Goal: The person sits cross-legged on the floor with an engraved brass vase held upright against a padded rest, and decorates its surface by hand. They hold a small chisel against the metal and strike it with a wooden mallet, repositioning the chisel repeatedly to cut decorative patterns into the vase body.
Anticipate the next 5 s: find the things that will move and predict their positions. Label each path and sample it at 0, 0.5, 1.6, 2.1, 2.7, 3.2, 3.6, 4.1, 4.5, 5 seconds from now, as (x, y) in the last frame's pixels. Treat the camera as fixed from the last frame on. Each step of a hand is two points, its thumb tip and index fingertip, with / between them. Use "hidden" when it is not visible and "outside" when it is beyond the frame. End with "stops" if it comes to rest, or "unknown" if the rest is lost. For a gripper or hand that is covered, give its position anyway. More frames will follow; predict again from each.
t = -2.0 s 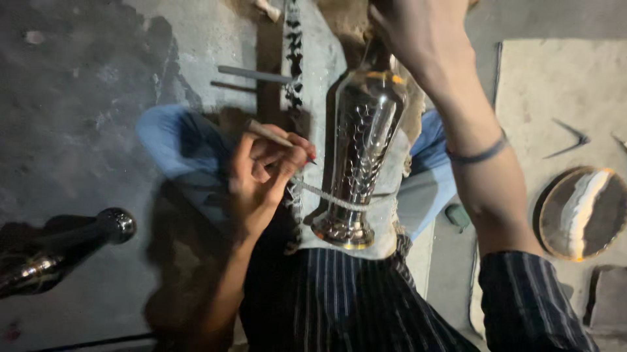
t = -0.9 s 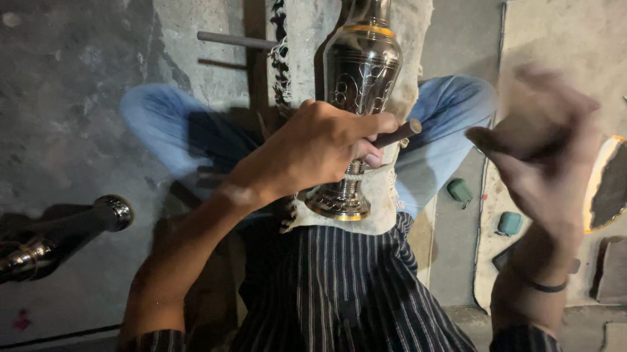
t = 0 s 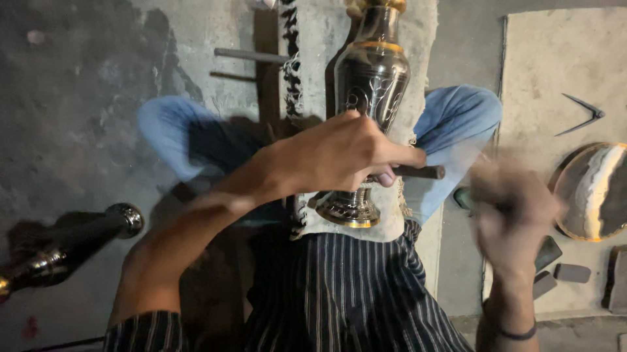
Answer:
small metal chisel: (409, 171) (411, 157) (374, 144) (338, 142) (356, 147) (392, 155) (395, 177) (401, 165) (398, 176) (391, 176)
wooden mallet stick: (505, 186) (558, 182) (550, 67) (350, 41) outside (491, 134) (534, 179) (492, 152) (558, 181) (569, 174)
left hand: (385, 161)/(425, 152) (390, 164)/(425, 149) (358, 147)/(380, 131) (346, 149)/(349, 145) (351, 148)/(360, 136) (364, 156)/(390, 145) (374, 163)/(398, 165) (374, 166)/(411, 157) (380, 175)/(410, 168) (371, 172)/(395, 170)
right hand: (475, 191)/(505, 154) (519, 166)/(544, 162) (478, 92)/(505, 57) (458, 78)/(433, 44) (426, 47)/outside (501, 126)/(531, 82) (497, 187)/(507, 155) (474, 173)/(492, 159) (496, 173)/(526, 155) (520, 154)/(535, 138)

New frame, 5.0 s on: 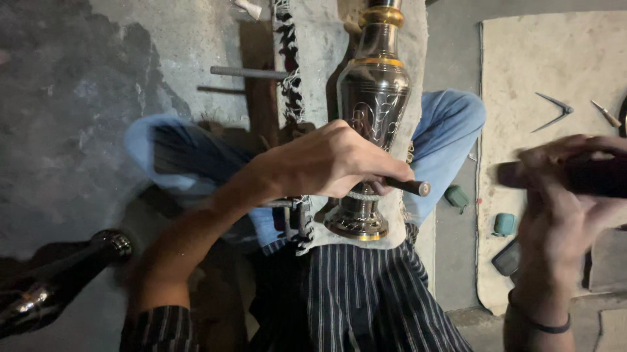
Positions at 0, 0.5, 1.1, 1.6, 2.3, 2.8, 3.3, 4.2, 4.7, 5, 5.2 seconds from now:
small metal chisel: (400, 184) (391, 176) (372, 160) (341, 157) (318, 165) (326, 134) (391, 162) (386, 174) (363, 148) (340, 144) (325, 146)
wooden mallet stick: (573, 176) (576, 139) (465, 127) (344, 119) (304, 129) (402, 83) (497, 39) (563, 179) (475, 70) (350, 31) (281, 45)
left hand: (380, 180)/(405, 178) (370, 176)/(396, 168) (360, 165)/(377, 154) (349, 161)/(349, 167) (335, 167)/(328, 161) (334, 151)/(326, 137) (384, 173)/(405, 151) (366, 172)/(399, 166) (361, 159)/(364, 152) (355, 155)/(349, 155) (344, 155)/(339, 154)
right hand: (524, 158)/(539, 143) (526, 159)/(541, 140) (522, 134)/(513, 111) (450, 103)/(386, 72) (361, 78)/(355, 65) unknown

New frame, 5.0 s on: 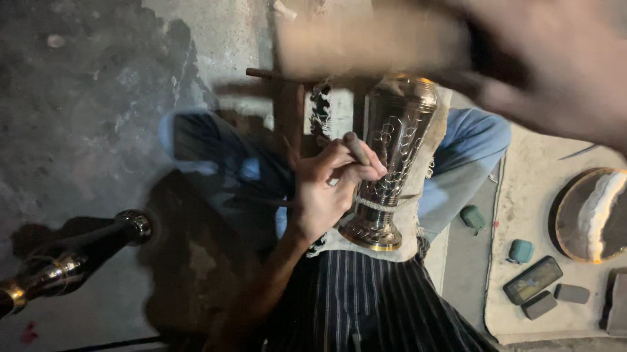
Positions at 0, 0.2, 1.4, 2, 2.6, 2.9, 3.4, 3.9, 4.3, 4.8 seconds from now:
small metal chisel: (361, 154) (346, 154) (332, 174) (321, 161) (353, 155) (361, 151) (384, 155) (400, 158) (384, 156) (394, 153)
wooden mallet stick: (382, 44) (313, 54) (314, 147) (548, 70) (536, 36) (328, 107) (459, 115) (574, 102) (441, 111) (529, 127)
left hand: (375, 167)/(368, 166) (364, 165)/(359, 163) (356, 178)/(340, 170) (346, 173)/(332, 159) (370, 162)/(360, 159) (373, 156)/(371, 161) (387, 156)/(397, 152) (388, 156)/(405, 152) (385, 167)/(393, 158) (394, 171)/(397, 161)
right hand: (483, 98)/(431, 62) (411, 68)/(359, 34) (340, 87)/(316, 89) (478, 93)/(529, 52) (497, 65)/(475, 25) (446, 85)/(395, 53) (520, 132)/(486, 62) (525, 143)/(538, 77) (520, 122)/(488, 71) (472, 134)/(509, 124)

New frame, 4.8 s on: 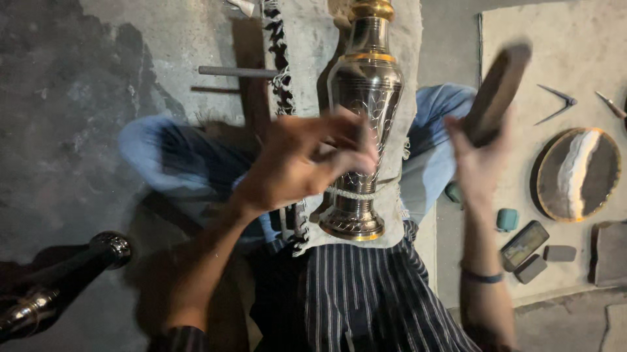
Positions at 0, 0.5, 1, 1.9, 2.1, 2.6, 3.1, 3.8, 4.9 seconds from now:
small metal chisel: (364, 137) (413, 174) (406, 187) (355, 145) (331, 132) (327, 121) (344, 124) (390, 140) (409, 177)
wooden mallet stick: (496, 96) (505, 148) (546, 212) (412, 90) (354, 24) (490, 93) (365, 69) (579, 119) (551, 193)
left hand: (367, 155)/(368, 145) (386, 160)/(426, 165) (382, 168)/(420, 180) (355, 150)/(355, 142) (344, 144)/(341, 142) (350, 138)/(342, 132) (352, 135)/(347, 131) (373, 141)/(397, 129) (371, 154)/(424, 166)
right hand: (443, 110)/(477, 96) (467, 167)/(499, 146) (523, 189)/(568, 173) (456, 85)/(439, 42) (425, 62)/(393, 21) (443, 87)/(510, 55) (418, 59)/(400, 7) (528, 156)/(527, 139) (509, 148)/(546, 147)

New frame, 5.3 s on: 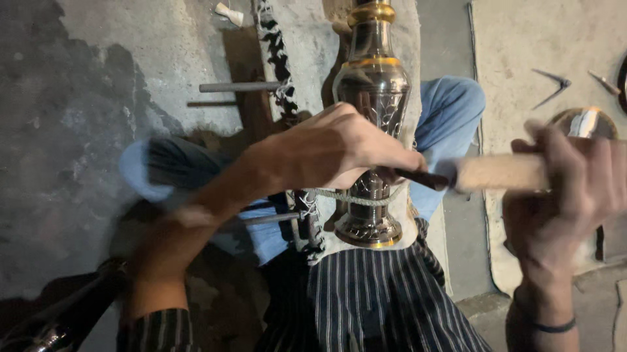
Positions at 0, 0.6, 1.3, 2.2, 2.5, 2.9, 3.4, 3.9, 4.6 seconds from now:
small metal chisel: (417, 177) (379, 145) (331, 137) (357, 129) (390, 124) (407, 137) (421, 153) (419, 165) (429, 183)
wooden mallet stick: (519, 172) (472, 94) (495, 75) (331, 93) (496, 57) (493, 116) (500, 147) (500, 176) (595, 196)
left hand: (380, 157)/(420, 165) (372, 153)/(386, 132) (351, 147)/(339, 134) (368, 136)/(366, 136) (383, 137)/(389, 114) (386, 141)/(407, 128) (399, 157)/(430, 144) (393, 160)/(435, 161) (393, 148)/(450, 171)
right hand: (536, 169)/(559, 150) (511, 101)/(489, 73) (459, 106)/(493, 75) (435, 77)/(375, 30) (498, 82)/(476, 24) (532, 145)/(526, 120) (523, 148)/(531, 149) (484, 166)/(511, 154) (540, 170)/(564, 169)

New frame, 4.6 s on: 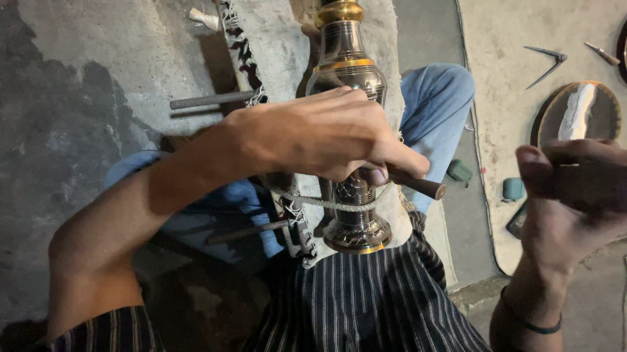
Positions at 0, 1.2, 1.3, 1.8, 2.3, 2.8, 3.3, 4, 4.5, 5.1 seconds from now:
small metal chisel: (411, 182) (427, 173) (425, 171) (420, 155) (398, 144) (324, 129) (320, 135) (342, 131) (354, 125) (368, 118)
wooden mallet stick: (583, 184) (548, 171) (533, 166) (523, 128) (486, 125) (460, 71) outside (370, 68) (387, 68) (427, 31)
left hand: (372, 147)/(432, 168) (396, 160)/(453, 163) (387, 157)/(444, 161) (367, 129)/(429, 132) (375, 146)/(400, 133) (347, 142)/(334, 136) (341, 136)/(335, 138) (340, 133)/(353, 127) (349, 134)/(360, 115) (356, 140)/(369, 127)
right hand: (526, 160)/(550, 157) (498, 142)/(544, 138) (491, 143)/(539, 125) (492, 140)/(512, 113) (496, 121)/(505, 100) (422, 100)/(434, 97) (409, 15)/outside (439, 26)/outside (456, 45)/outside (459, 49)/outside

